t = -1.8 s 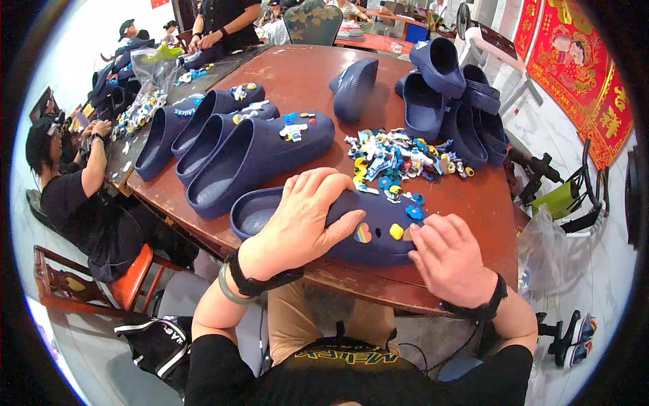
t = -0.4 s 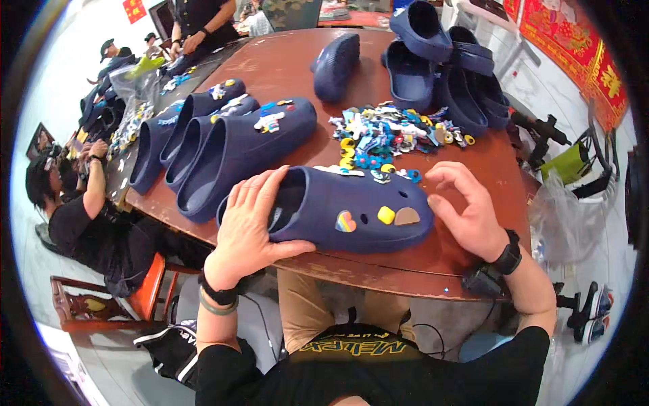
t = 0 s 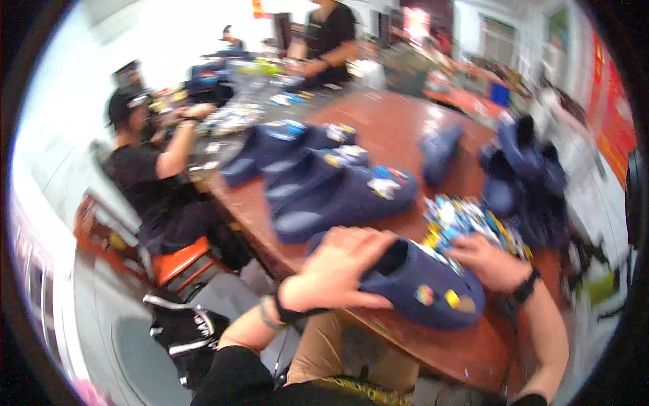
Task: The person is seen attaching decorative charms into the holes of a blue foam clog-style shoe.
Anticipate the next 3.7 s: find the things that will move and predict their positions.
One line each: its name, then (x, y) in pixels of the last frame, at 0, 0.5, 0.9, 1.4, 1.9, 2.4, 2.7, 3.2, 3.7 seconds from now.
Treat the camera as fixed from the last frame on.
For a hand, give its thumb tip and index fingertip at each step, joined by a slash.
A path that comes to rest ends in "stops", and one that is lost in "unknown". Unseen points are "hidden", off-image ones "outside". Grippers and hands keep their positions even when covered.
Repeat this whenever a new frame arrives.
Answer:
navy foam clog with rainbow heart charm: (406, 281) (406, 272) (404, 273) (406, 275) (408, 273) (420, 282) (427, 282) (418, 277) (430, 285)
small blue charm: hidden hidden hidden (479, 247) (508, 273) (489, 284) (487, 273) (487, 273) (503, 283)
left hand: (385, 303)/(391, 234) (394, 304)/(397, 228) (392, 310)/(399, 235) (394, 299)/(397, 229) (381, 296)/(391, 228) (380, 302)/(380, 223) (381, 305)/(387, 225) (371, 314)/(377, 220) (378, 320)/(375, 227)
right hand: (468, 265)/(450, 254) (463, 256)/(451, 247) (467, 262)/(460, 257) (485, 242)/(482, 233) (510, 275)/(506, 269) (483, 293)/(490, 282) (492, 281)/(493, 269) (473, 316)/(473, 299) (501, 285)/(505, 277)

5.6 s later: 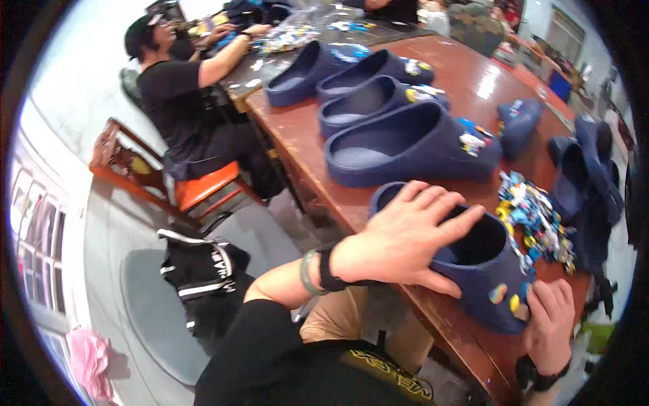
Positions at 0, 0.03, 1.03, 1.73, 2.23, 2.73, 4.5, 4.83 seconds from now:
navy foam clog with rainbow heart charm: (469, 259) (467, 257) (458, 132) (452, 90) stops
small blue charm: (525, 291) (526, 291) (555, 132) (504, 105) stops
left hand: (447, 295)/(479, 206) (449, 294)/(480, 206) (425, 170)/(406, 141) (385, 188)/(368, 100) (387, 179)/(380, 118) (386, 258)/(421, 209) (445, 298)/(448, 281) (444, 293)/(430, 291)
right hand: (534, 316)/(534, 293) (534, 317)/(534, 294) (538, 307)/(544, 288) (501, 323)/(506, 323) (488, 331)/(494, 334) (486, 322)/(495, 322) (544, 157)/(541, 148) (584, 180)/(575, 169)

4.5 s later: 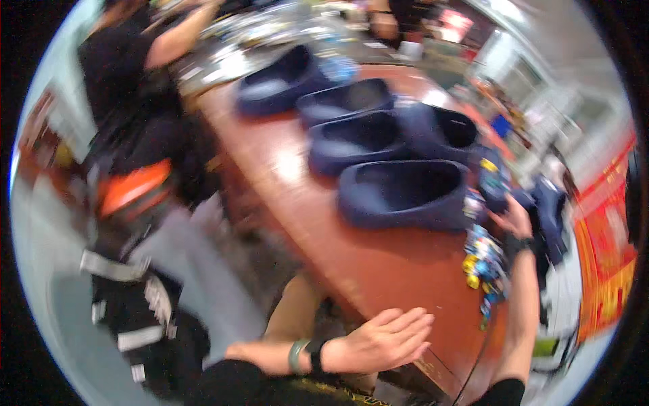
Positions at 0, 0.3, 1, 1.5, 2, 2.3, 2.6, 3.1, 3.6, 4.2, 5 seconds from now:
left hand: (421, 344)/(425, 329) (424, 342)/(409, 340) (403, 295)/(409, 271) (390, 305)/(400, 289) (406, 327)/(420, 310) (407, 328)/(420, 312) (409, 326)/(422, 312) (411, 328)/(422, 311) (405, 327)/(419, 310) stops
right hand: (497, 203)/(493, 194) (540, 236)/(530, 223) unknown

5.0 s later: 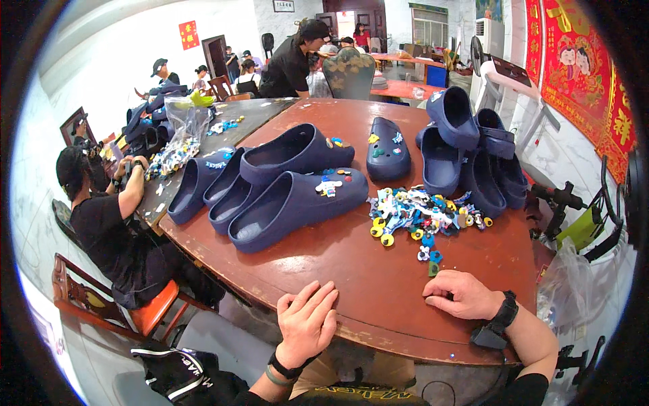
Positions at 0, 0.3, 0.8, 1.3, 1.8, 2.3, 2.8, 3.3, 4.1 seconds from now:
left hand: (331, 311)/(333, 293) (330, 317)/(332, 302) (327, 321)/(330, 303) (300, 364)/(313, 340) (262, 360)/(269, 354) (298, 351)/(312, 336) (289, 323)/(304, 327) (199, 144)/(240, 127) (384, 174)/(389, 177)
right hand: (429, 302)/(428, 297) (428, 311)/(426, 305) (427, 315)/(424, 309) (425, 319)/(426, 315) (428, 319)/(428, 315) (425, 314)/(425, 311) (424, 308)/(423, 304) (477, 344)/(477, 338) (437, 224)/(442, 217)

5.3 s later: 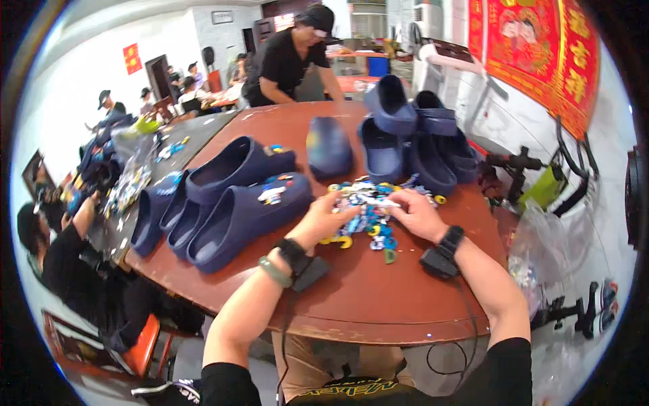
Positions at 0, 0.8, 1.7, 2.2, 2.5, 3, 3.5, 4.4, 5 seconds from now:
white cartoon charm: (383, 203) (385, 203) (399, 200) (402, 202) (398, 205) (391, 211) stops
left hand: (364, 209)/(358, 201) (354, 211)/(345, 200) (383, 201)/(367, 198) (383, 209)/(366, 200) (368, 225)/(355, 201) (342, 219)/(336, 211) (346, 207)/(341, 197) (345, 205)/(329, 170) (341, 214)/(342, 208)
right hand: (391, 209)/(390, 203) (383, 207)/(384, 205) (409, 205)/(409, 201) (412, 208)/(411, 203) (419, 253)/(416, 246) (399, 283)/(392, 281) (417, 290)/(407, 292) (414, 278)/(410, 281) (411, 281)/(408, 285)

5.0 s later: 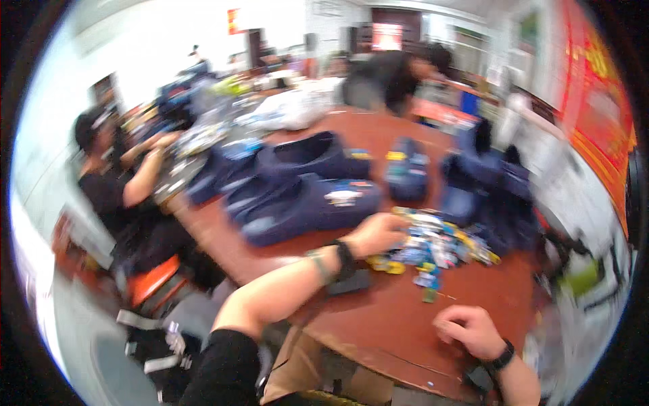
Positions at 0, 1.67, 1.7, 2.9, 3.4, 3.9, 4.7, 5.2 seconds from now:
left hand: (405, 237)/(408, 231) (415, 238)/(416, 233) (415, 238)/(415, 233) (415, 236)/(415, 202) (422, 252)/(441, 177) (427, 203)/(435, 165) (313, 213)/(316, 206) (265, 169)/(265, 167)
right hand: (442, 326)/(437, 328) (448, 328)/(440, 330) (448, 328)/(439, 330) (445, 332)/(435, 333) (446, 331)/(436, 331) (443, 325)/(435, 326) (460, 298)/(454, 299) (450, 337)/(445, 337)

